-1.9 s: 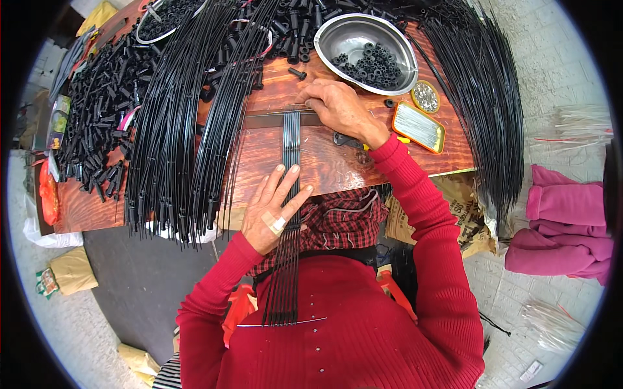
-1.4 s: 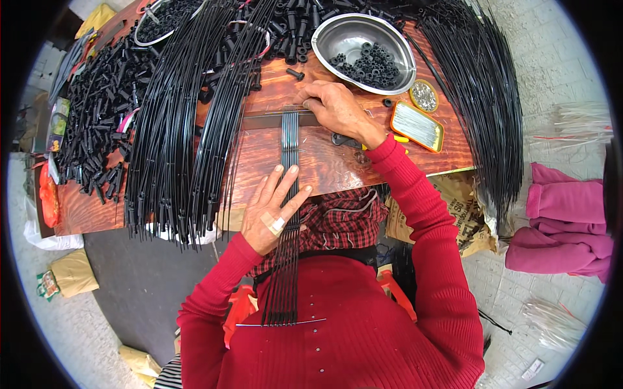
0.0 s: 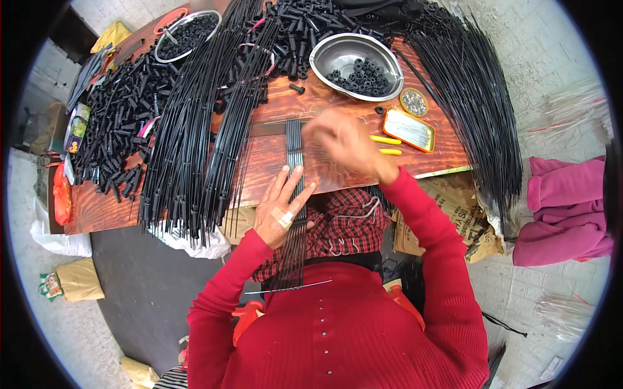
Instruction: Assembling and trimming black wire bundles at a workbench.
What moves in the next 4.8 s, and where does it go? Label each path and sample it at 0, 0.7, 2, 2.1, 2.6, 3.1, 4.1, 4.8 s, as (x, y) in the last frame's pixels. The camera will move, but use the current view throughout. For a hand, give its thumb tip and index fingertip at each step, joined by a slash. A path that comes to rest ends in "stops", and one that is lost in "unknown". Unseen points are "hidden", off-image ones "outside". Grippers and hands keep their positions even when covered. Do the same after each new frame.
bundle of black umbrella ribs threaded with wire: (295, 206) (307, 184) (362, 190) (365, 194) (360, 199) (333, 239) (331, 189) (335, 169)
left hand: (306, 216)/(314, 186) (292, 216)/(318, 184) (311, 247)/(315, 242) (315, 253)/(331, 245) (332, 252)/(337, 245) (308, 266)/(310, 264) (348, 291)/(345, 285) outside
right hand: (320, 138)/(309, 133) (318, 236)/(307, 232) (393, 115)/(387, 118) (395, 114)/(389, 117) (405, 111)/(394, 116) (379, 229)/(380, 204) (347, 206)/(350, 217) (301, 102)/(293, 128)

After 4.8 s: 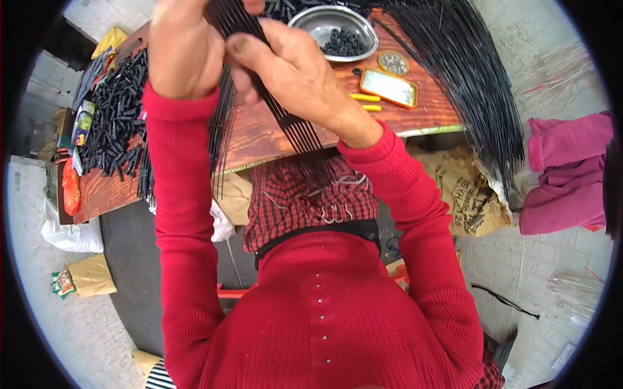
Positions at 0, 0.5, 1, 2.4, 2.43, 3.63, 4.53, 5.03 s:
bundle of black umbrella ribs threaded with wire: (273, 92) (295, 138) (288, 130) (331, 241) stops
left hand: outside (297, 126)/(310, 123) (289, 112)/(304, 109) (313, 145)/(329, 146) (314, 144)/(330, 144) (308, 137)/(310, 128) stops
right hand: (236, 42)/(238, 67) (295, 161)/(292, 162) (294, 160)/(291, 147) (360, 202)/(348, 188) (348, 192)/(338, 180) (327, 155)/(306, 160) (317, 155)/(310, 157) (317, 154)/(311, 156)

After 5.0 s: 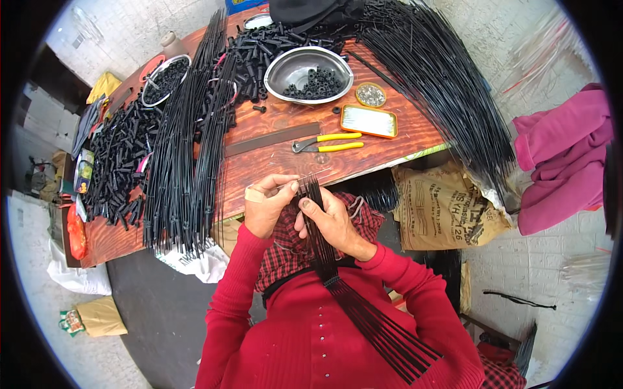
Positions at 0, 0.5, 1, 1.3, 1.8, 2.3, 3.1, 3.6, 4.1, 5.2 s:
bundle of black umbrella ribs threaded with wire: (329, 277) (331, 271) (337, 263) (335, 263) (334, 264) (334, 267) (333, 268) (329, 273) stops
small black plastic notch cap: (260, 109) (260, 109) (260, 109) (260, 109) (260, 109) (263, 120) (269, 140) (276, 176) (281, 181) (288, 181)
long black plastic runner sleeve: hidden hidden hidden hidden (253, 98) (252, 105) (245, 138) (248, 172) (253, 178) (261, 177)
left hand: (293, 185)/(296, 179) (290, 167)/(295, 163) (285, 130)/(290, 128) (252, 114)/(254, 110) (258, 102)/(244, 99) (261, 110)/(250, 103) (264, 143)/(267, 139) (273, 176)/(281, 171) (279, 182)/(288, 169) (284, 183)/(288, 177)
right hand: (304, 200)/(299, 201) (312, 192)/(309, 198) (319, 188)/(315, 195) (317, 187)/(315, 196) (317, 186)/(315, 195) (312, 190)/(311, 200) (315, 193)/(314, 202) (307, 200)/(306, 208) (305, 204)/(303, 210) (303, 202)/(297, 203)

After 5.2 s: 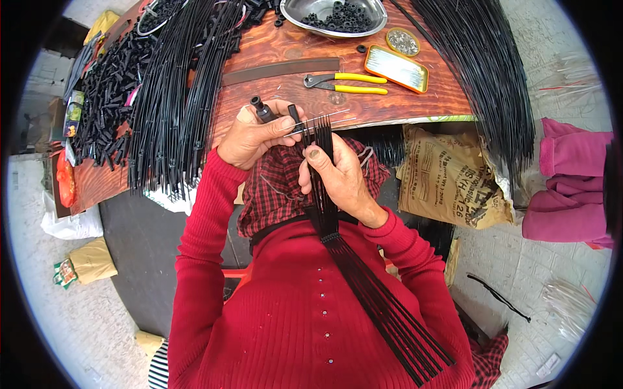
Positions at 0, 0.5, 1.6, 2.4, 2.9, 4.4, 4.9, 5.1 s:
small black plastic notch cap: (296, 119) (286, 122) (281, 118) (276, 119) (273, 117) (271, 120) (269, 121) (266, 125)
long black plastic runner sleeve: (263, 110) (250, 124) (249, 138) (249, 136) (243, 134) (240, 140) (235, 141) (232, 143)
left hand: (289, 120)/(295, 114) (279, 126)/(285, 120) (279, 133)/(283, 113) (275, 136)/(280, 117) (274, 130)/(278, 110) (268, 134)/(270, 119) (263, 136)/(270, 123) (261, 138)/(268, 125)
right hand: (311, 147)/(303, 146) (301, 150)/(295, 146) (294, 148)/(293, 149) (285, 148)/(282, 153) (283, 147)/(280, 151) (288, 141)/(293, 154) (285, 143)/(286, 151) (281, 144)/(284, 152)

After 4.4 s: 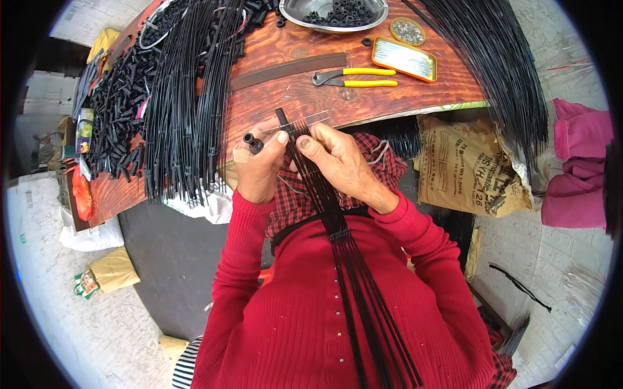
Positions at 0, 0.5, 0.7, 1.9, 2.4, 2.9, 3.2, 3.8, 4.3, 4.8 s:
small black plastic notch cap: (283, 121) (281, 122) (278, 126) (285, 125) (278, 130) (274, 140) stops
long black plastic runner sleeve: (253, 143) (248, 144) (246, 147) (257, 141) (242, 111) (260, 108) (261, 111) (257, 111) (262, 112) (265, 116)
left hand: (281, 135)/(282, 120) (276, 137)/(282, 124) (274, 139)/(281, 126) (280, 138)/(289, 124) (229, 110)/(246, 93) (246, 108)/(265, 92) (256, 117)/(263, 97) (249, 116)/(261, 89) (255, 118)/(268, 92) (258, 124)/(269, 97)
right hand: (301, 140)/(308, 153) (299, 143)/(300, 150) (295, 144)/(298, 152) (295, 138)/(282, 143) (290, 142)/(284, 152) (283, 142)/(278, 154) (284, 141)/(280, 153) (283, 145)/(277, 152) (284, 142)/(277, 147) (284, 145)/(280, 156)

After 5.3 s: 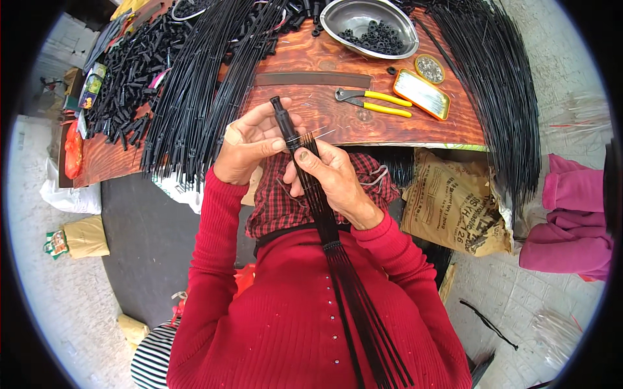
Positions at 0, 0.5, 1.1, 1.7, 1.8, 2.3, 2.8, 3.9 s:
bundle of black umbrella ribs threaded with wire: (331, 245) (332, 244) (333, 245) (332, 244) (332, 245) (335, 215) (329, 137) (334, 162)
long black plastic runner sleeve: (283, 120) (284, 118) (281, 119) (289, 115) (289, 117) (323, 81) (338, 33) (311, 67)
left hand: (283, 143)/(287, 102) (278, 129)/(284, 104) (277, 131)/(284, 108) (288, 139)/(287, 106) (288, 141)/(287, 107) (279, 141)/(274, 101) (323, 158)/(305, 95) (288, 99)/(287, 102)
right hand: (303, 149)/(291, 156) (301, 149)/(291, 157) (300, 151)/(288, 161) (307, 146)/(294, 149) (306, 147)/(295, 152) (330, 110)/(321, 116) (333, 79)/(323, 78) (322, 104)/(307, 99)

